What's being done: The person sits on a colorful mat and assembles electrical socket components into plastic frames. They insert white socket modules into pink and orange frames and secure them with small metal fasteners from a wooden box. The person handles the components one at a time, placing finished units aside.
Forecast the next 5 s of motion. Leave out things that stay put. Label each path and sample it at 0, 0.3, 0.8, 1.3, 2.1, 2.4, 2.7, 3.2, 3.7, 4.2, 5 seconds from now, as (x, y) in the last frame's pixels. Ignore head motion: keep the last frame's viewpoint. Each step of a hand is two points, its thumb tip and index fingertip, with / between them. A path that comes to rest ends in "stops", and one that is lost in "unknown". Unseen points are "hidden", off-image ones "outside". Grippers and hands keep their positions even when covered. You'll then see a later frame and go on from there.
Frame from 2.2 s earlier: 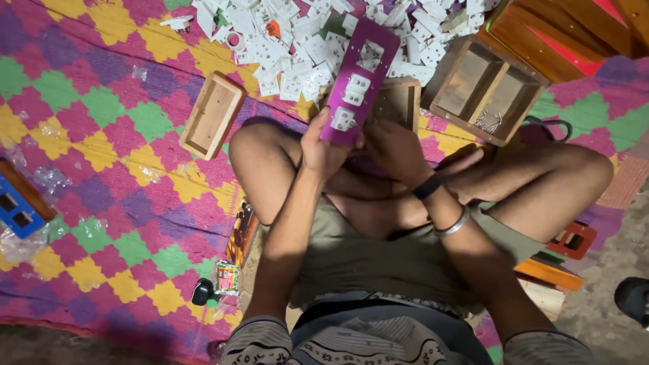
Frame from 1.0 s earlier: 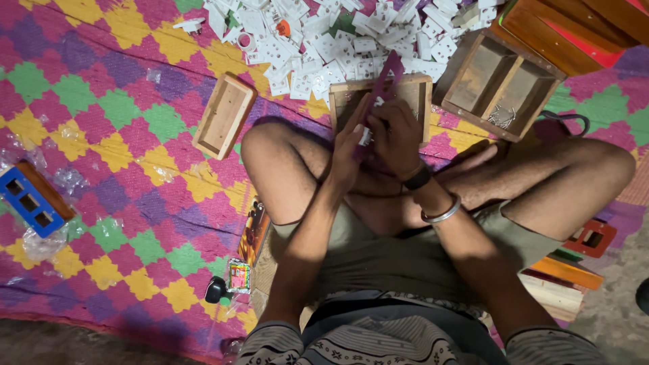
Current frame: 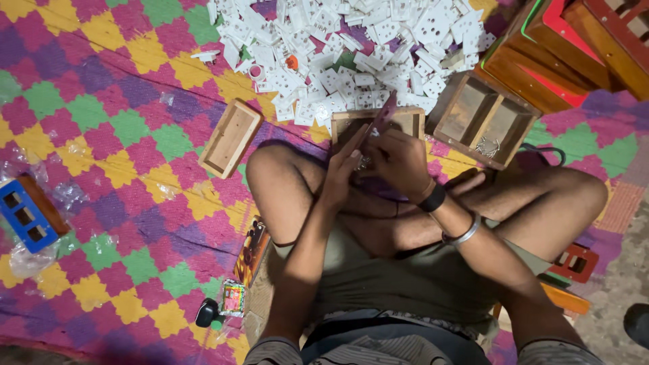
purple three-slot faceplate with white switches: (373, 132) (376, 141) (367, 134) (360, 132) (361, 145) (358, 139) (354, 140) (351, 147) (347, 138) stops
left hand: (359, 152)/(364, 128) (355, 153)/(371, 136) (347, 142)/(361, 130) (346, 143)/(356, 124) (342, 148)/(358, 135) (341, 145)/(355, 130) (337, 146)/(351, 129) (338, 151)/(352, 138) (332, 150)/(342, 131) stops
right hand: (370, 148)/(370, 145) (377, 161)/(376, 156) (368, 148)/(370, 136) (357, 144)/(357, 136) (361, 154)/(353, 141) (351, 142)/(357, 138) (349, 146)/(351, 140) (352, 166)/(348, 149) (344, 146)/(348, 141) (342, 150)/(345, 144) (340, 150)/(338, 144)

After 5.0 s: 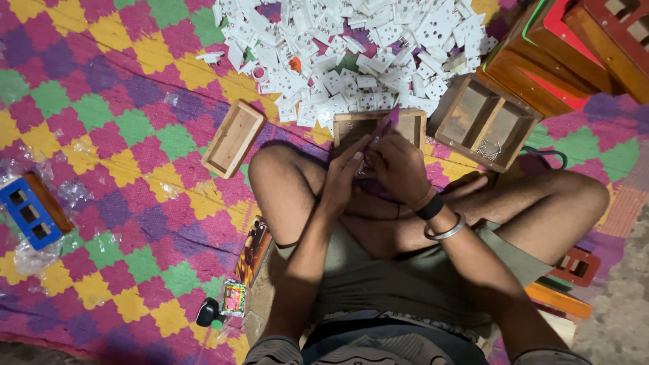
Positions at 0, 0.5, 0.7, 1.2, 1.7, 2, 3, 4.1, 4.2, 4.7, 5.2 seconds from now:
purple three-slot faceplate with white switches: (376, 140) (384, 154) (379, 153) (366, 135) (362, 144) (372, 159) (362, 185) (357, 165) (359, 169) (364, 194) (368, 209)
left hand: (361, 156)/(369, 138) (364, 160)/(376, 146) (358, 161)/(369, 145) (354, 160)/(358, 138) (350, 163)/(354, 143) (356, 170)/(365, 154) (345, 181)/(361, 174) (347, 180)/(352, 154) (351, 187)/(354, 158) (359, 207)/(356, 181) (373, 221)/(364, 202)
right hand: (372, 154)/(371, 148) (391, 167)/(389, 161) (381, 171)/(380, 162) (364, 151)/(367, 142) (364, 168)/(360, 156) (378, 174)/(380, 169) (381, 182)/(376, 178) (355, 174)/(353, 157) (361, 175)/(360, 163) (375, 197)/(371, 184) (376, 200)/(377, 194)

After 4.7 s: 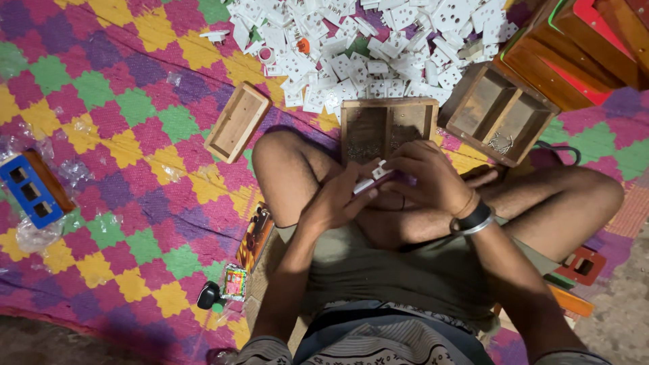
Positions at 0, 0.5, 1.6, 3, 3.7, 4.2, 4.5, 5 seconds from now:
purple three-slot faceplate with white switches: (379, 178) (381, 195) (367, 143) (375, 145) (374, 142) (372, 138) stops
left hand: (373, 192)/(371, 165) (386, 207)/(377, 188) (365, 176)/(358, 156) (373, 176)/(369, 161) (372, 176)/(365, 160) (369, 171)/(364, 155) (367, 171)/(357, 145) (371, 173)/(366, 149)
right hand: (390, 182)/(388, 169) (389, 185)/(390, 179) (399, 146)/(400, 141) (381, 162)/(383, 157) (375, 156)/(373, 156) (380, 149)/(376, 156) (388, 140)/(376, 145) (385, 135)/(382, 152)

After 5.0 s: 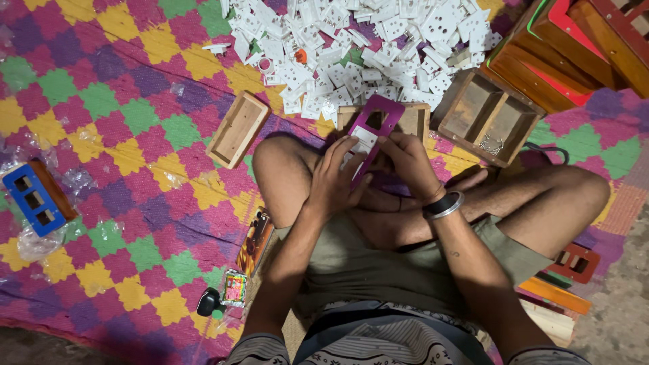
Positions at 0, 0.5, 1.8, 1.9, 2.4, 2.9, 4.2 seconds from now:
purple three-slot faceplate with white switches: (367, 140) (361, 139) (340, 126) (334, 127) (329, 125) (334, 126) (349, 131)
left hand: (369, 174)/(363, 152) (370, 178)/(359, 136) (307, 145)/(330, 132) (303, 147)/(323, 133) (300, 145)/(319, 131) (303, 145)/(322, 131) (329, 143)/(343, 126)
right hand: (381, 140)/(378, 155) (375, 135)/(372, 152) (355, 160)/(360, 161) (360, 151)/(362, 148) (362, 150)/(356, 144) (367, 165)/(374, 165) (352, 139)/(352, 131)

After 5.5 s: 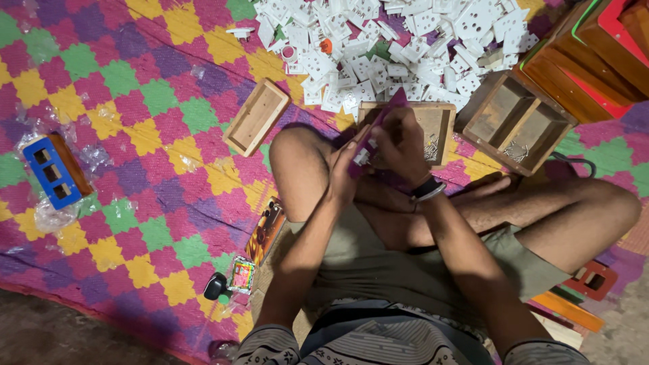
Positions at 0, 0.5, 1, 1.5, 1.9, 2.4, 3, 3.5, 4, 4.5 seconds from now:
purple three-slot faceplate with white switches: (375, 132) (381, 132) (360, 112) (342, 90) (360, 97) (385, 125) (380, 121) (382, 130) (384, 135) (388, 136)
white five-pin socket module: hidden hidden hidden (400, 44) (422, 78) (404, 112) (398, 112) (402, 121) (406, 126) (410, 126)
left hand: (353, 144)/(369, 127) (378, 160)/(381, 131) (369, 130)/(342, 83) (357, 104)/(326, 63) (370, 115)/(342, 73) (390, 144)/(378, 99) (395, 138)/(377, 93) (397, 142)/(380, 99) (401, 148)/(387, 104) (406, 148)/(390, 105)
right hand: (376, 130)/(388, 122) (415, 103)/(413, 123) (401, 108)/(391, 120) (410, 49)/(406, 31) (432, 88)/(433, 71) (412, 117)/(421, 116) (440, 127)/(440, 127) (425, 142)/(425, 141) (422, 142)/(418, 138) (417, 137)/(434, 137)

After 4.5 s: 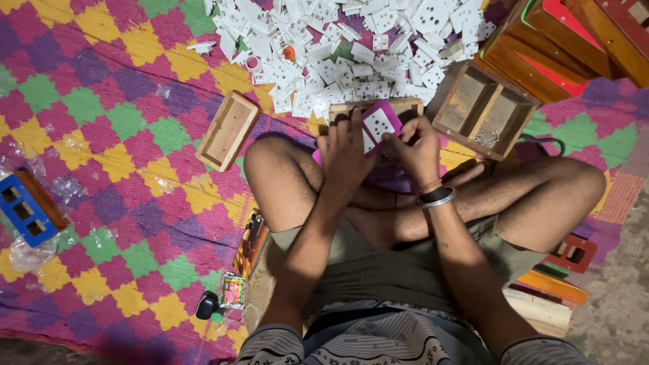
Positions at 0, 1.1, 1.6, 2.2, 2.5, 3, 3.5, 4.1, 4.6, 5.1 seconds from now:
purple three-slot faceplate with white switches: (359, 137) (348, 133) (365, 142) (369, 145) (370, 147) (366, 139) (341, 118) (309, 118) (318, 119) (316, 118)
white five-pin socket module: (378, 126) (366, 121) (385, 134) (392, 138) (390, 142) (385, 128) (344, 104) (309, 95) (320, 92) (318, 90)
left hand: (378, 146)/(356, 108) (365, 144)/(342, 104) (375, 158)/(367, 111) (381, 163)/(375, 115) (382, 162)/(377, 118) (386, 152)/(367, 110) (353, 140)/(337, 100) (309, 127)/(295, 93) (318, 126)/(309, 91) (318, 123)/(306, 88)
right hand: (389, 135)/(404, 133) (396, 143)/(408, 130) (398, 135)/(400, 135) (398, 132)/(398, 127) (395, 132)/(396, 128) (403, 126)/(401, 126) (396, 120)/(388, 124) (358, 165)/(362, 163) (352, 164)/(357, 159) (346, 161)/(351, 155)

